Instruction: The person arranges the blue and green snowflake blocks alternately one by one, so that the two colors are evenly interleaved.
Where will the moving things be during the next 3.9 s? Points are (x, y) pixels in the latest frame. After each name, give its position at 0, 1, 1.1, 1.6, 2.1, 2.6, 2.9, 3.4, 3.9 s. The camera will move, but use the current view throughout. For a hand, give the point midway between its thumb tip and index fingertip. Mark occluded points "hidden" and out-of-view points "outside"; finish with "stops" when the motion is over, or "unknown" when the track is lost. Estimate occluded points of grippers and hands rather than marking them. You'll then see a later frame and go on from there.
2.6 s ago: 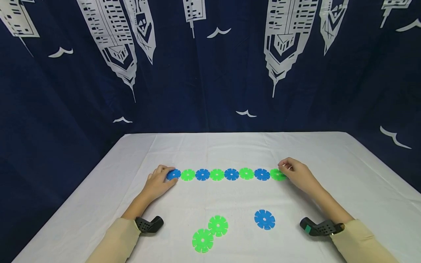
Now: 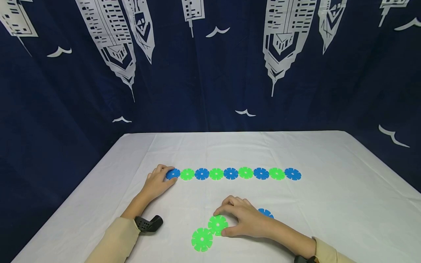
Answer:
green snowflake block: (218, 225) (220, 224) (221, 224) (220, 221) (229, 215) (247, 191) (267, 176) (295, 163) (309, 168)
right hand: (221, 225) (225, 225) (225, 225) (225, 222) (232, 210) (251, 186) (271, 172) (302, 159) (317, 163)

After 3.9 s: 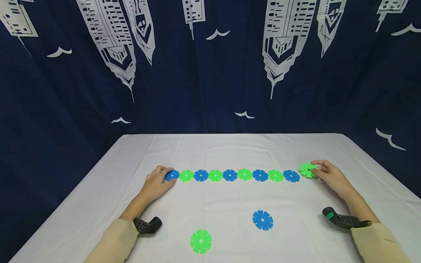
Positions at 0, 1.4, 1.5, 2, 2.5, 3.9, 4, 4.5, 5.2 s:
right hand: (315, 165) (312, 172) (312, 171) (310, 162) (283, 161) (256, 216) (259, 218) (262, 220) (262, 216)

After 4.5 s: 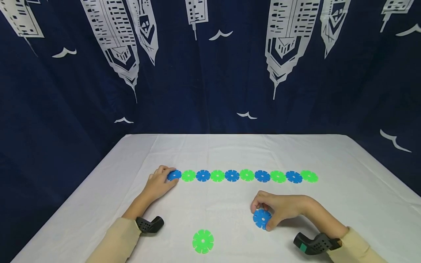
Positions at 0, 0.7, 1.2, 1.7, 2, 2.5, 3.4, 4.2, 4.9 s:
blue snowflake block: (262, 218) (264, 217) (272, 205) (292, 179) (310, 166) (335, 171) (324, 176) stops
right hand: (264, 221) (265, 217) (272, 202) (293, 174) (314, 161) (340, 164) (331, 172) (332, 168) (300, 156)

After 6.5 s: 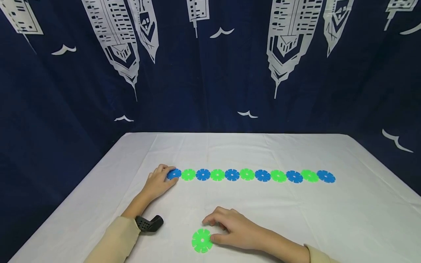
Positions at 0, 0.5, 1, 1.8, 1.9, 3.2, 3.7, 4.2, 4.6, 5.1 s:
green snowflake block: (203, 240) (203, 240) (204, 241) (207, 239) (209, 239) (278, 170) (319, 165) (343, 170) (343, 174) (341, 175)
right hand: (210, 231) (205, 239) (207, 242) (212, 234) (213, 233) (285, 165) (326, 162) (355, 169) (356, 173) (353, 175)

